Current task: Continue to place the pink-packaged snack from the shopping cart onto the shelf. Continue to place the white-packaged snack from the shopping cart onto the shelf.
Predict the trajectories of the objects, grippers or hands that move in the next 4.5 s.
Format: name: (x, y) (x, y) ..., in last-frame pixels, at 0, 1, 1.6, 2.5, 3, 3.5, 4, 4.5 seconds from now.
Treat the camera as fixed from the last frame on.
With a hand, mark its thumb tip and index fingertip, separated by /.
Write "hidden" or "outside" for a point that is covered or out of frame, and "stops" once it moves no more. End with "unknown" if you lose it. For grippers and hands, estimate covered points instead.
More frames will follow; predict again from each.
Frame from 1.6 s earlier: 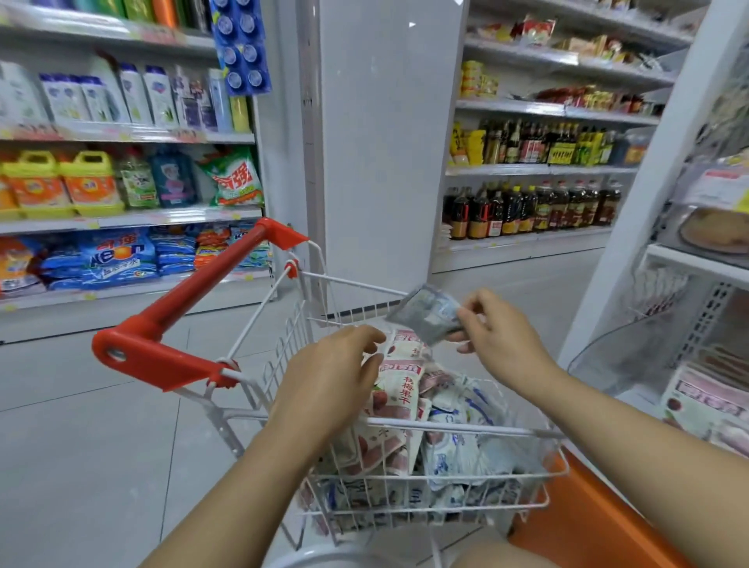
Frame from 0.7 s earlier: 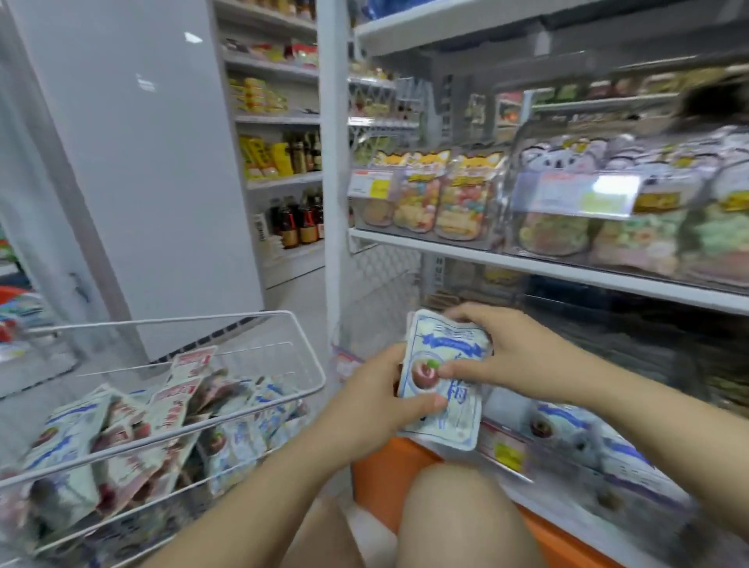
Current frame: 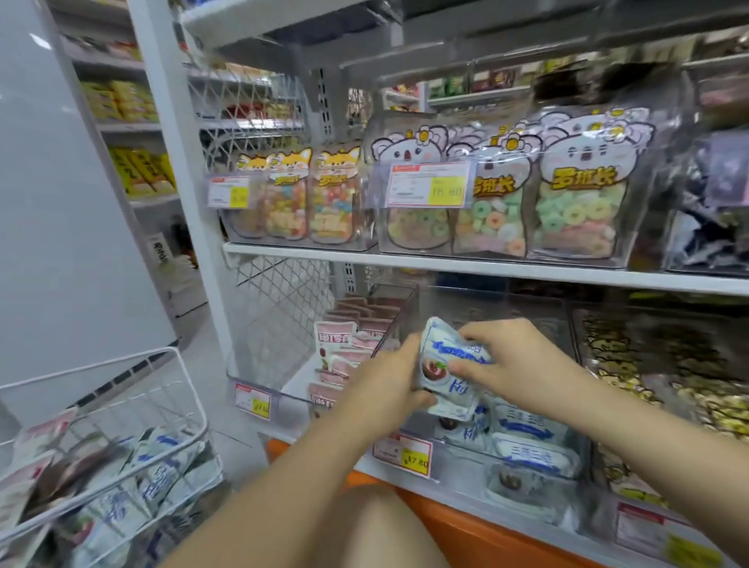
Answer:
white and blue plum snack pouch: (449, 368) (462, 447) stops
white and blue plum snack pouch: hidden hidden hidden outside (73, 408) (385, 374) (458, 417) (455, 427)
left hand: (438, 404)/(437, 344) (387, 404)/(387, 386) outside outside (55, 446)/(36, 397) (379, 403)/(373, 354) (449, 429)/(430, 424) (447, 433)/(435, 426)
right hand: (443, 365)/(448, 355) (418, 391)/(422, 370) (46, 482)/(54, 469) outside (107, 414)/(121, 419) (370, 375)/(376, 341) (453, 430)/(469, 403) (455, 434)/(463, 410)

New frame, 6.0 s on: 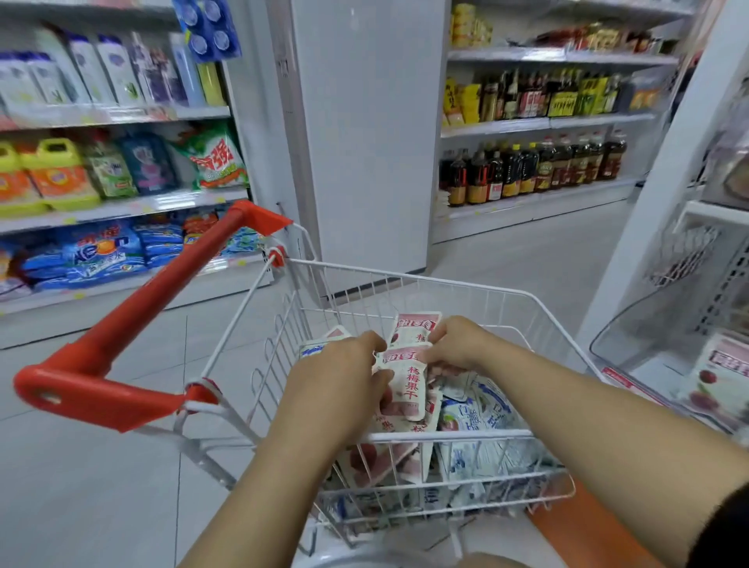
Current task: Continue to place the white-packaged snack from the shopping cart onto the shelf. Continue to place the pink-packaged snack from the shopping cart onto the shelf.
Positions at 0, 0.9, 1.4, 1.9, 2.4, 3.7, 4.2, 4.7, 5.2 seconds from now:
pink and white bayberry snack pouch: (413, 331) (724, 323) (722, 365) (726, 378) (747, 380) hidden hidden outside outside
pink and white bayberry snack pouch: (404, 384) (404, 384) hidden hidden hidden (417, 395) (636, 300) (720, 348) (693, 380)
left hand: (390, 363)/(385, 336) (720, 337)/(700, 291) (709, 370)/(688, 347) (708, 403)/(697, 372) (703, 381)/(695, 341) (400, 346)/(410, 316) (622, 319)/(606, 270) (716, 354)/(689, 336) (691, 403)/(687, 393)
right hand: (424, 363)/(433, 363) outside outside outside outside (435, 382)/(428, 376) (673, 290)/(669, 283) outside outside

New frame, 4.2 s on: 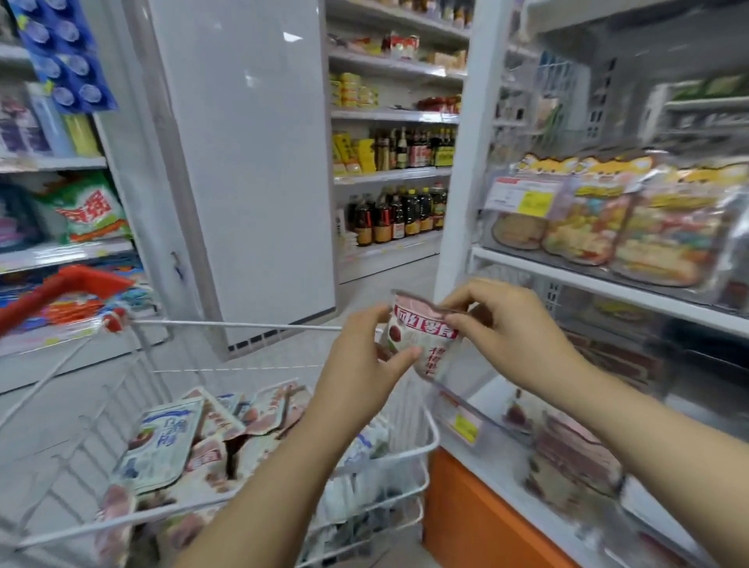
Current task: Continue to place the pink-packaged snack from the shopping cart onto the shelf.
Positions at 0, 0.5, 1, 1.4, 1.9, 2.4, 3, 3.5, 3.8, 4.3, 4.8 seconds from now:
pink and white bayberry snack pouch: (419, 335) (522, 361) (519, 389) (528, 386) stops
pink and white bayberry snack pouch: (267, 408) (267, 408) (267, 408) (267, 408) (267, 408) (267, 408) (267, 408) (267, 410) (280, 377) (400, 344) (511, 356)
left hand: (418, 351)/(406, 310) (518, 367)/(501, 354) (518, 411)/(516, 402) (541, 427)/(533, 407) (531, 422)/(520, 388) (507, 388)/(511, 350) (216, 415)/(226, 375) (205, 409)/(212, 374) (209, 408)/(217, 377) (398, 355)/(396, 337) (501, 376)/(499, 358)
right hand: (447, 323)/(437, 319) (588, 385)/(581, 366) (595, 393)/(600, 419) (593, 390)/(593, 416) (596, 390)/(597, 419) (558, 394)/(550, 388) (302, 418)/(303, 409) (277, 420)/(293, 404) (293, 390)/(283, 346) (439, 379)/(442, 295) (580, 412)/(566, 387)

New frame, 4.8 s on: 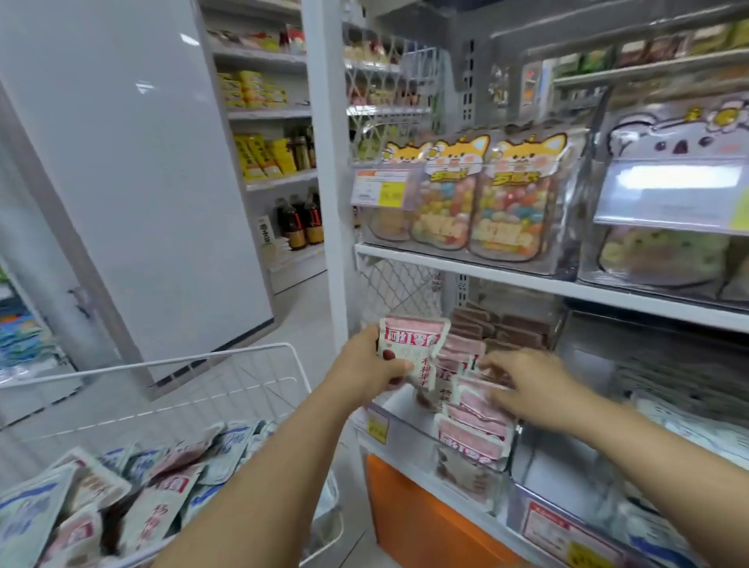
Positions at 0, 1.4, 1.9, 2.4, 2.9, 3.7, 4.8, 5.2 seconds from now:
pink and white bayberry snack pouch: (411, 349) (426, 386) (434, 387) (424, 388) (424, 388) (424, 388) hidden hidden
pink and white bayberry snack pouch: (184, 453) (184, 453) (184, 453) (184, 453) (184, 453) (168, 422) (422, 397) (432, 404)
left hand: (405, 370)/(402, 352) (427, 408)/(417, 396) (432, 410)/(423, 394) (363, 394)/(362, 354) (82, 497)/(95, 452) (97, 477)/(93, 425) (417, 400)/(404, 381) (420, 411)/(415, 394)
right hand: (481, 391)/(470, 368) (481, 387)/(482, 402) (484, 386)/(490, 408) (423, 386)/(419, 379) (200, 483)/(203, 464) (196, 391)/(199, 394) (430, 377)/(435, 366) (431, 379)/(437, 370)

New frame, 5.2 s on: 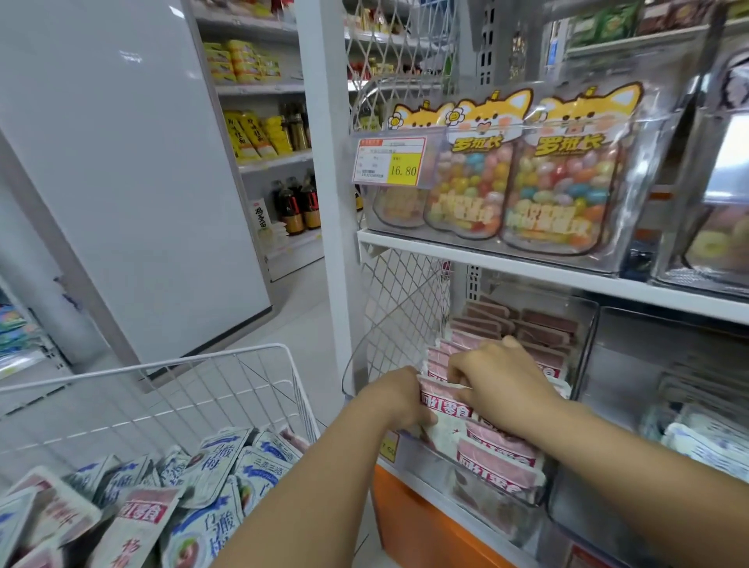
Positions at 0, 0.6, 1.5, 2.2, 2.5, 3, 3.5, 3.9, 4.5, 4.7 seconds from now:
pink and white bayberry snack pouch: (135, 528) (135, 528) (135, 528) (135, 528) (150, 527) (240, 372) (424, 392) (426, 413) hidden hidden
left hand: (431, 420)/(424, 399) (425, 419)/(417, 379) (270, 444)/(279, 398) (6, 540)/(23, 474) (15, 540)/(32, 474) (207, 447)/(215, 406) (387, 455)/(396, 412) (385, 458)/(403, 414) (322, 460)/(334, 405) (125, 517)/(147, 449)
right hand: (445, 385)/(451, 374) (448, 384)/(448, 375) (327, 413)/(323, 397) (129, 521)/(160, 457) (132, 533)/(172, 492) (279, 375)/(280, 375) (426, 392)/(429, 376) (445, 417)/(441, 409) (354, 413)/(353, 385) (226, 475)/(233, 440)

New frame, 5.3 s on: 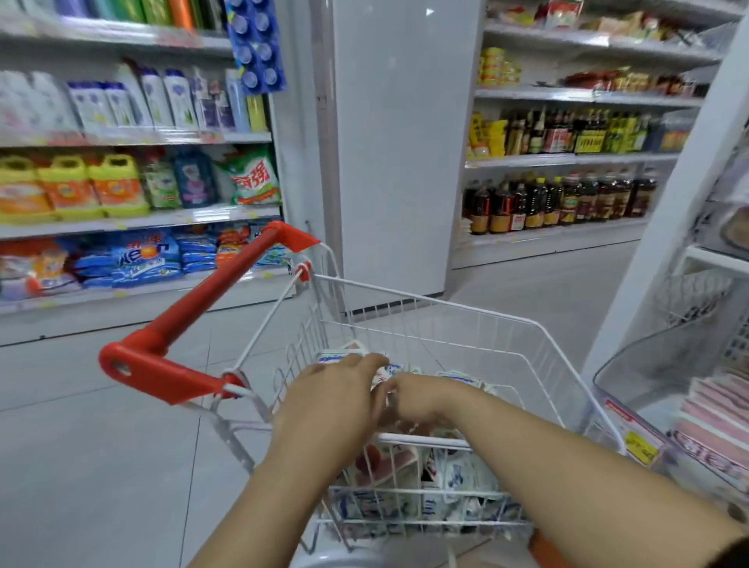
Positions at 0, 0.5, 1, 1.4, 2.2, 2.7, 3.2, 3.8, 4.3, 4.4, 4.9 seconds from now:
pink and white bayberry snack pouch: (384, 459) (427, 402) (642, 357) outside (703, 441) (703, 445) (710, 445) (719, 448) hidden hidden hidden
white and blue plum snack pouch: (438, 390) (438, 390) (438, 390) (438, 390) (438, 390) (438, 390) (438, 390) (438, 390) (438, 390) (424, 388) (513, 356)
left hand: (391, 368)/(390, 337) (392, 372)/(392, 343) (614, 393)/(618, 352) (716, 414)/(713, 377) (669, 417)/(661, 398) (662, 409)/(664, 407) (663, 410)/(664, 397) (416, 384)/(417, 363) (407, 375)/(405, 354) (406, 373)/(405, 353) (491, 334)/(512, 374)
right hand: (371, 428)/(385, 421) (425, 411)/(422, 393) (609, 377)/(607, 336) (743, 376)/outside (686, 427)/(705, 438) (694, 429)/(716, 447) (706, 419)/(703, 411) (507, 419)/(501, 410) (454, 422)/(454, 402) (465, 405)/(465, 411) (561, 368)/(572, 376)

